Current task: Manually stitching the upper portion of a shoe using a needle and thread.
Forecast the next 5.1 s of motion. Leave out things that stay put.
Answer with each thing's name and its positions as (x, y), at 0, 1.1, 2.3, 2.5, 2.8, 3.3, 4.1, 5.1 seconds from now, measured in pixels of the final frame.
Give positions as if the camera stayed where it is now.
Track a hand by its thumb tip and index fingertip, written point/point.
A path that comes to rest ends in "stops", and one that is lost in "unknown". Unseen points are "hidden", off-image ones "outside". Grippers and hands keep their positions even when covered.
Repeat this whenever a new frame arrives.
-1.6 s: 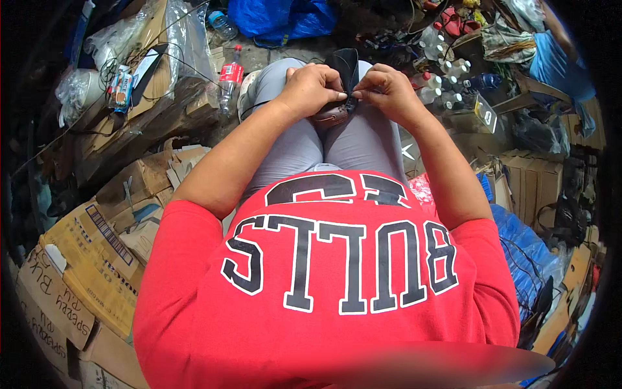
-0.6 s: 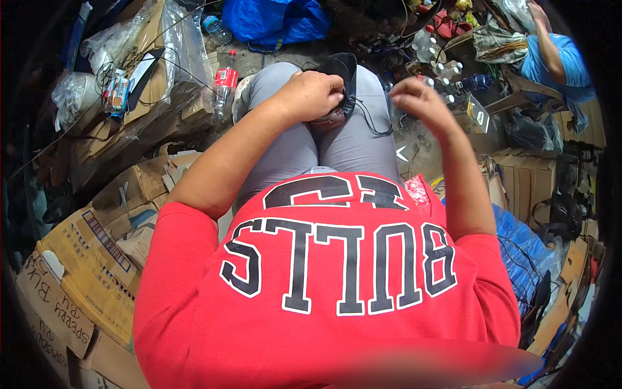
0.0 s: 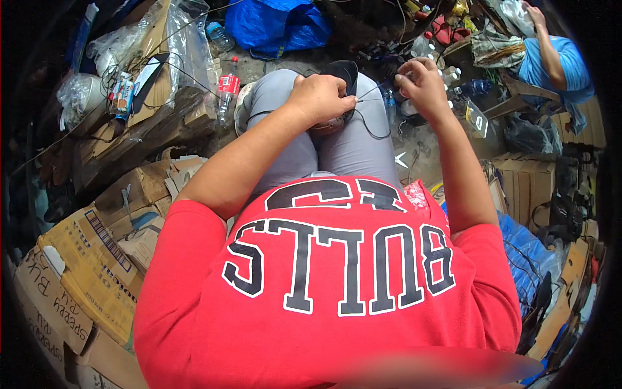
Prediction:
black shoe with brown strap: (342, 88) (329, 97) (329, 97) (329, 97) (329, 97) (328, 105) (333, 107) (330, 97)
black stitching thread: (371, 117) (354, 183) (358, 107) (337, 103) (363, 107) (362, 106) (354, 111) (334, 111)
left hand: (353, 100)/(333, 100) (321, 79)/(327, 93) (217, 94)/(211, 109) (166, 120)/(165, 129) (301, 92)/(303, 62) (343, 104)/(342, 91) (337, 93)/(345, 65) (224, 57)/(231, 72)
right hand: (395, 78)/(400, 73) (399, 46)/(382, 58) (411, 109)/(414, 110) (436, 120)/(435, 119) (389, 99)/(385, 92) (365, 107)/(359, 103) (358, 106)/(355, 103) (411, 109)/(403, 110)

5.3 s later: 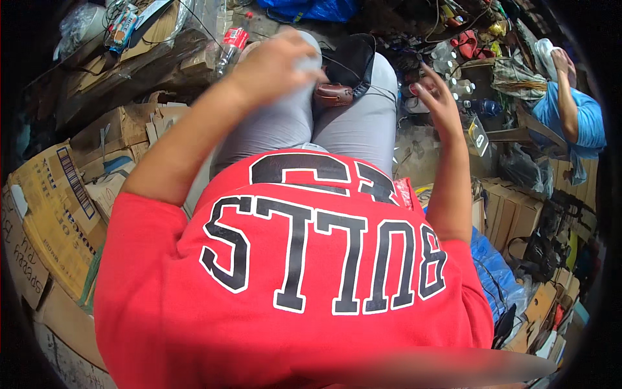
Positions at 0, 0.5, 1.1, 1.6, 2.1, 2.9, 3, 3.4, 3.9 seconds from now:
black shoe with brown strap: (347, 72) (357, 77) (343, 83) (343, 84) (343, 82) (343, 81) (345, 81) (348, 76) (349, 77)
black stitching thread: (374, 88) (374, 88) (374, 88) (375, 91) (382, 115) (379, 113) (381, 113) (338, 70) (342, 76)
metal sewing needle: hidden hidden hidden (370, 100) (369, 89) (365, 88) (365, 88) (353, 83) (355, 83)
left hand: (310, 70)/(304, 54) (336, 113)/(331, 97) (366, 77)/(373, 60) (367, 81)/(369, 67) (356, 76)/(369, 75) (360, 78)/(371, 74) (358, 81)/(372, 75) (328, 49)/(351, 45) (326, 82)/(333, 80)
right hand: (412, 90)/(418, 69) (369, 75)/(383, 77) (442, 148)/(444, 130) (379, 108)/(391, 112) (380, 99)/(374, 90) (376, 99)/(372, 90) (374, 99)/(370, 90) (373, 100)/(369, 90) (368, 110)/(364, 92)

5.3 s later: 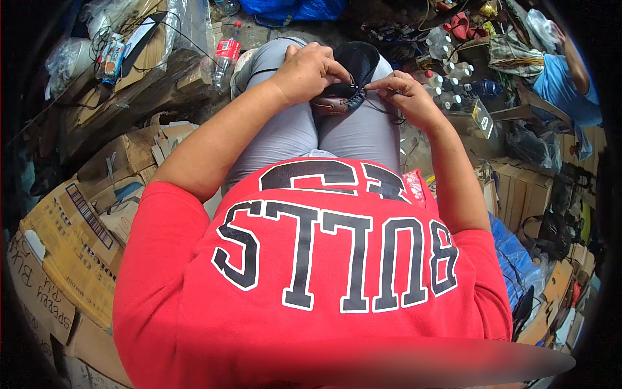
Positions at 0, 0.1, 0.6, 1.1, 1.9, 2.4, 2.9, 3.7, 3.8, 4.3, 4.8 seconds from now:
black stitching thread: (354, 86) (354, 85) (357, 87) (355, 87) (369, 98) (375, 102) (374, 94) (373, 86) (374, 85) (359, 84) (372, 92)
metal sewing needle: (356, 85) (356, 85) (360, 86) (358, 83) (368, 82) (375, 85) hidden hidden hidden hidden hidden
left hand: (337, 81)/(346, 82) (337, 81)/(346, 82) (339, 84)/(347, 79) (341, 87)/(341, 81) (334, 80)/(332, 75) (339, 78)/(340, 75) (334, 77)/(335, 74) (222, 48)/(222, 50) (253, 18)/(256, 22) (95, 53)/(92, 45) (305, 74)/(317, 52)
right hand: (383, 94)/(369, 88) (382, 94)/(369, 87) (382, 100)/(368, 87) (367, 95)/(363, 82) (377, 99)/(384, 92) (393, 111)/(397, 110) (386, 81)/(388, 76) (424, 73)/(421, 72) (420, 44)/(408, 43) (482, 131)/(481, 122) (407, 111)/(408, 97)

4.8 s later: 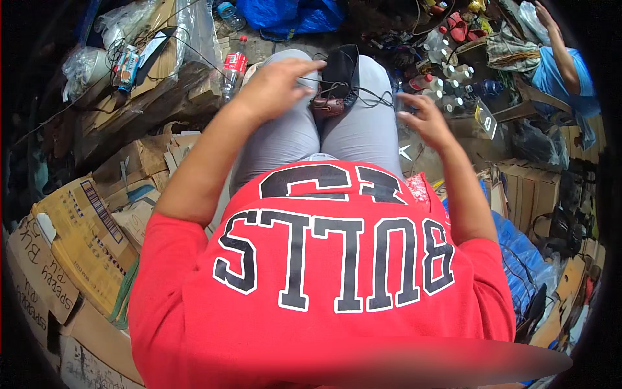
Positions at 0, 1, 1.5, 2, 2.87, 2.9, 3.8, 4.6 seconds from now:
black stitching thread: (372, 97) (378, 94) (359, 91) (355, 89) (375, 80) (377, 80) (287, 75) (287, 75)
left hand: (305, 81)/(314, 60) (349, 77)/(353, 57) (347, 86)/(353, 78) (341, 89)/(354, 81) (261, 37)/(258, 54) (257, 23)/(262, 41) (311, 87)/(303, 73) (338, 124)/(340, 105)
right hand: (406, 114)/(407, 100) (378, 81)/(374, 76) (369, 92)/(365, 87) (370, 94)/(360, 91) (427, 60)/(409, 62) (425, 59)/(411, 63) (413, 85)/(416, 61) (366, 87)/(374, 82)

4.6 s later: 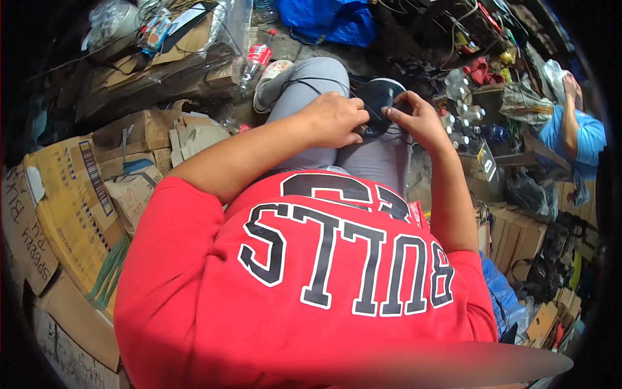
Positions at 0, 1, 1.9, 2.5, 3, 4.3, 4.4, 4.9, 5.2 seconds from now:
blue and white snack packet: (155, 34) (159, 29) (162, 30) (151, 35) (150, 33) (153, 34) (148, 37) (214, 111) (214, 111)
yellow rectangular cracker: hidden hidden hidden hidden hidden (138, 35) (136, 36) (440, 309) hidden
left hand: (356, 141)/(361, 123) (142, 47)/(143, 39) (150, 38)/(149, 33) (147, 39)/(140, 31) (146, 39)/(140, 35) (126, 36)/(126, 31) (129, 35)/(130, 29) (403, 290)/(418, 282) outside
right hand: (389, 111)/(397, 107) (391, 105)/(398, 106) (388, 105)/(396, 106) (378, 107)/(389, 107) (377, 108)/(387, 107) (377, 107)/(387, 107) (377, 107)/(387, 106) (381, 109)/(391, 107) (382, 109)/(390, 104)

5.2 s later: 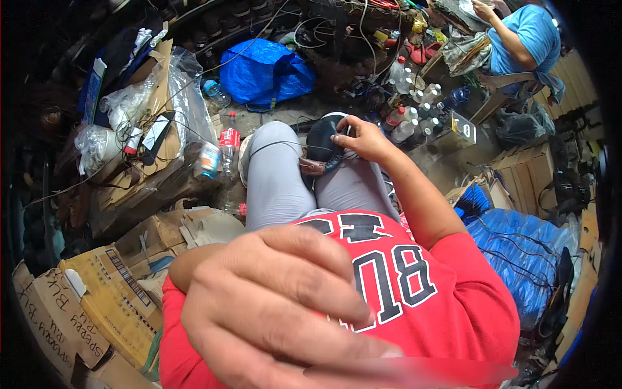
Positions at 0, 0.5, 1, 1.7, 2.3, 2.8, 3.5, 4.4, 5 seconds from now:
black shoe with brown strap: (324, 144) (328, 140) (325, 145) (346, 141) (406, 165) (399, 165) (372, 153) (321, 139) (324, 140)
blue and white snack packet: (208, 160) (208, 160) (208, 160) (208, 160) (173, 188) (186, 187) (186, 195) (91, 216) (104, 191)
left hand: (330, 366)/(361, 371) (290, 202)/(279, 165) (292, 213)/(276, 177) (232, 210)/(230, 208) (227, 200)/(221, 202) (230, 201)/(228, 199) (239, 200)/(239, 196) (95, 212)/(100, 217) (98, 208)/(101, 213)
right hand: (336, 140)/(342, 131) (425, 132)/(425, 124) (356, 126)/(351, 109) (391, 135)/(400, 134) (457, 166)/(456, 166) (446, 163)/(446, 163) (427, 150)/(433, 150) (353, 132)/(364, 131) (348, 129)/(353, 132)

